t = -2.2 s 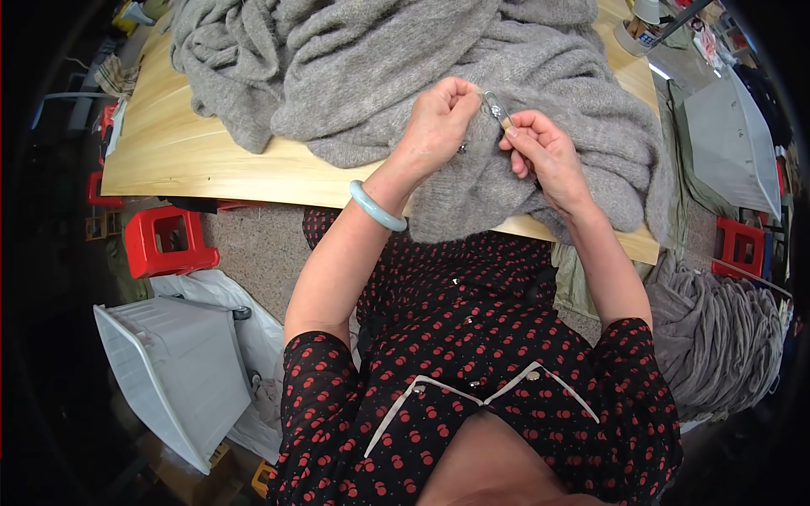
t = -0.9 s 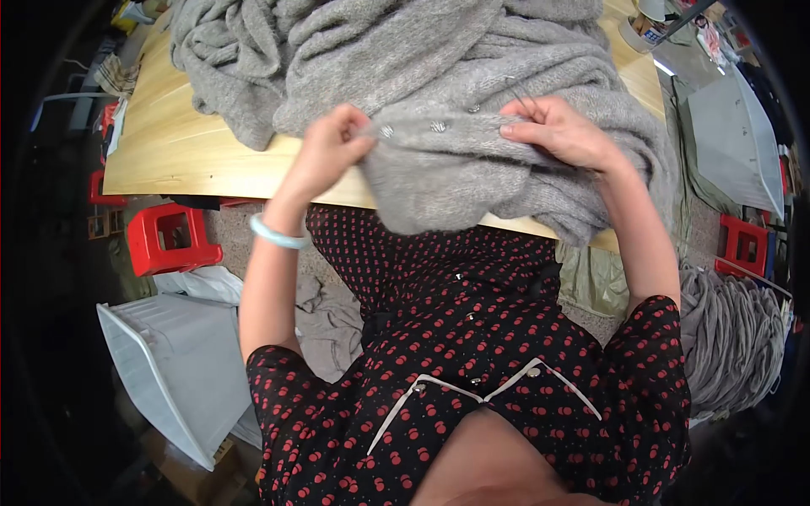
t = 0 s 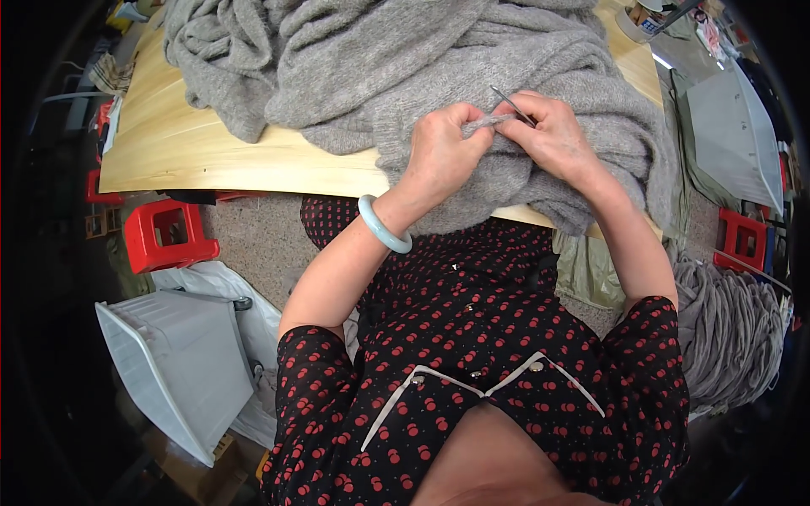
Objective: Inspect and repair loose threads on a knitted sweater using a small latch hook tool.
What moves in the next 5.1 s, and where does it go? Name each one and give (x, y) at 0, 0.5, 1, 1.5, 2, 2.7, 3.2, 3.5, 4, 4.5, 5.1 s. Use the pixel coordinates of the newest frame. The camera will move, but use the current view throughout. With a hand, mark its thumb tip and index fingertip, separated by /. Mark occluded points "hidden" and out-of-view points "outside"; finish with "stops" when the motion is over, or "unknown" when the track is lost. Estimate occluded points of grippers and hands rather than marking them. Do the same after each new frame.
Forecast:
metal latch hook tool: (516, 109) (519, 88) (518, 95) (512, 103) (505, 95) (510, 138) (506, 142) (508, 144) (523, 145) (515, 133) (509, 122)
grey knitted sweater with buttons: (519, 154) (514, 146) (535, 143) (542, 149) (534, 133) (528, 139) (525, 140) (528, 139) (528, 135) (525, 134) (522, 132)
left hand: (487, 131)/(479, 123) (483, 122)/(475, 117) (484, 106)/(478, 108) (485, 116)/(478, 115) (483, 111)/(479, 109) (487, 112)/(486, 113) (486, 131)/(491, 125) (490, 130)/(488, 124) (487, 108)/(472, 95) (477, 88)/(472, 90) (479, 95)/(483, 92)
right hand: (506, 125)/(504, 117) (498, 120)/(493, 111) (496, 118)/(496, 113) (501, 124)/(502, 119) (500, 115)/(505, 106) (514, 146)/(505, 158) (509, 142)/(500, 153) (517, 156)/(503, 152) (528, 153)/(521, 156) (520, 135)/(522, 128) (515, 127)/(514, 122)

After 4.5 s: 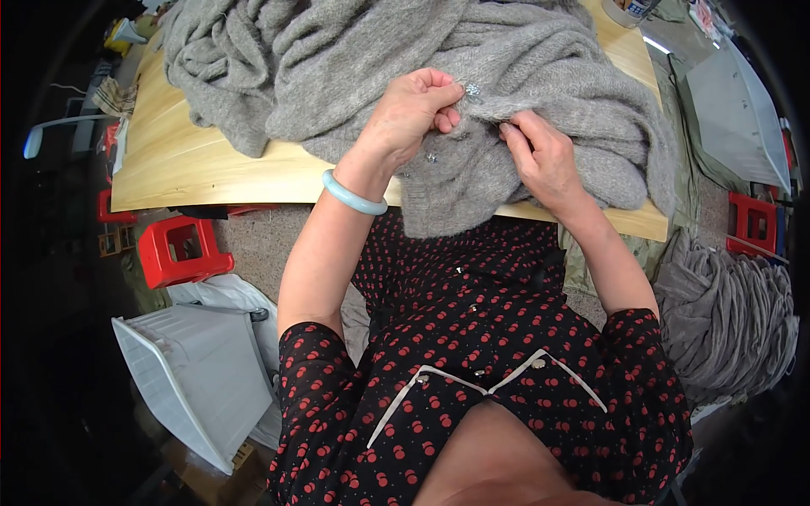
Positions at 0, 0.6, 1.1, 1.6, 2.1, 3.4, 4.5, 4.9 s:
metal latch hook tool: (502, 129) (497, 120) (492, 116) (493, 118) (500, 124) (505, 121) (497, 112) (497, 109)
left hand: (461, 89)/(457, 91) (464, 96)/(469, 92) (471, 97)/(472, 92) (471, 107)/(476, 102) (467, 103)/(466, 98) (470, 108)/(464, 103) (478, 121)/(486, 104) (488, 123)/(465, 93)
right hand: (508, 131)/(509, 124) (504, 124)/(502, 119) (497, 124)/(493, 122) (494, 123)/(491, 125) (501, 130)/(494, 131) (512, 127)/(496, 120) (502, 125)/(500, 115) (503, 119)/(499, 107)

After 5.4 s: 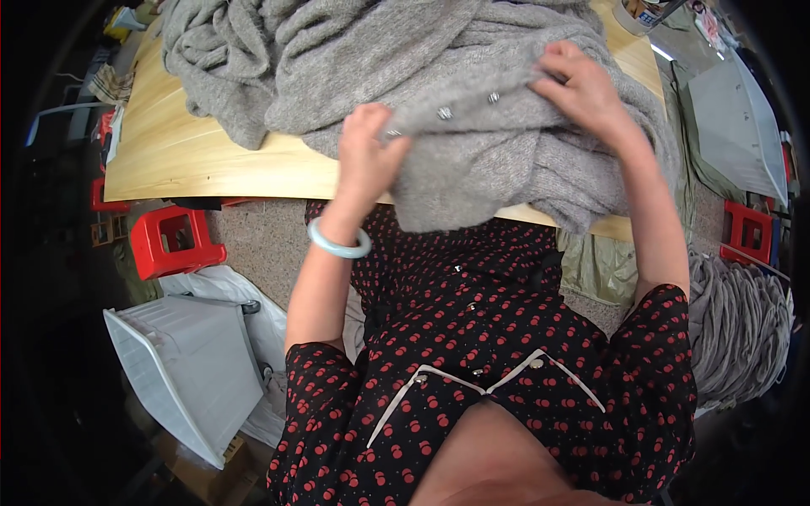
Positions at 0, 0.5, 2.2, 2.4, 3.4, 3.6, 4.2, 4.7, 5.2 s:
metal latch hook tool: (552, 71) (593, 31) (359, 160) (494, 102) outside outside outside (758, 234) outside
grey knitted sweater with buttons: (513, 145) (508, 139) (242, 400) stops
left hand: (406, 143)/(397, 122) (399, 149)/(387, 126) (239, 434)/(233, 428) (253, 268)/(239, 256) (333, 217)/(326, 209) (320, 232)/(315, 227) (271, 131)/(296, 125) (207, 105)/(263, 83) (234, 31)/(264, 23)
right hand: (542, 85)/(540, 68) (564, 50)/(557, 52) (351, 192)/(358, 193) (470, 115)/(469, 114) outside outside outside (725, 243)/(723, 235) outside

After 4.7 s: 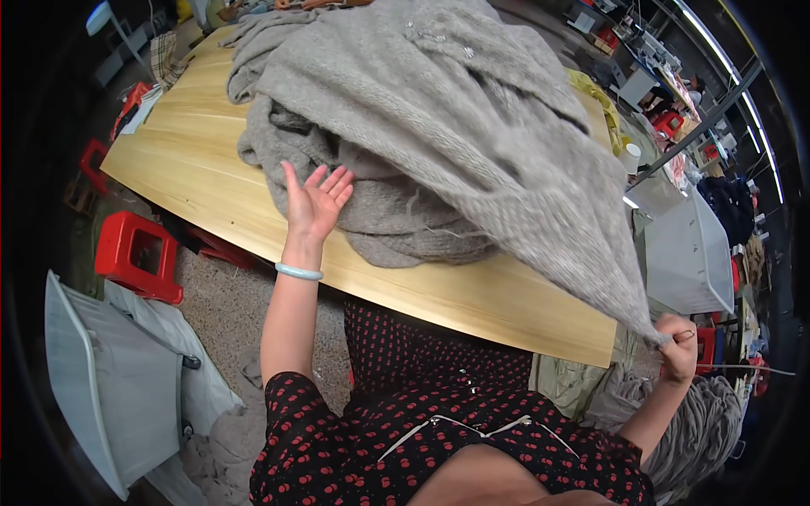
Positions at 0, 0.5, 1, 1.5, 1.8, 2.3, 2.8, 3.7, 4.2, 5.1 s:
metal latch hook tool: (681, 335) (568, 176) (599, 160) (627, 146) (683, 231) (594, 269) (528, 263) hidden hidden (539, 252)
grey knitted sweater with buttons: (468, 133) (424, 126) (403, 131) (475, 161) (525, 192) (477, 218) (451, 217) (578, 206) (565, 282) (487, 273)
left hand: (285, 162)/(326, 168) (336, 110)/(352, 115) (339, 157)/(342, 148) (402, 202)/(412, 191) (443, 284)/(451, 254) (433, 288)/(413, 288) (340, 143)/(323, 153) outside (527, 142)/(513, 134) (474, 230)/(475, 239)
right hand: (657, 346)/(656, 343) (561, 182)/(561, 167) (471, 71)/(474, 57) (609, 140)/(604, 130) (657, 230)/(653, 219) (588, 276)/(592, 262) (524, 270)/(532, 248) (677, 200)/(672, 192) (676, 192)/(675, 180) (535, 256)/(528, 239)

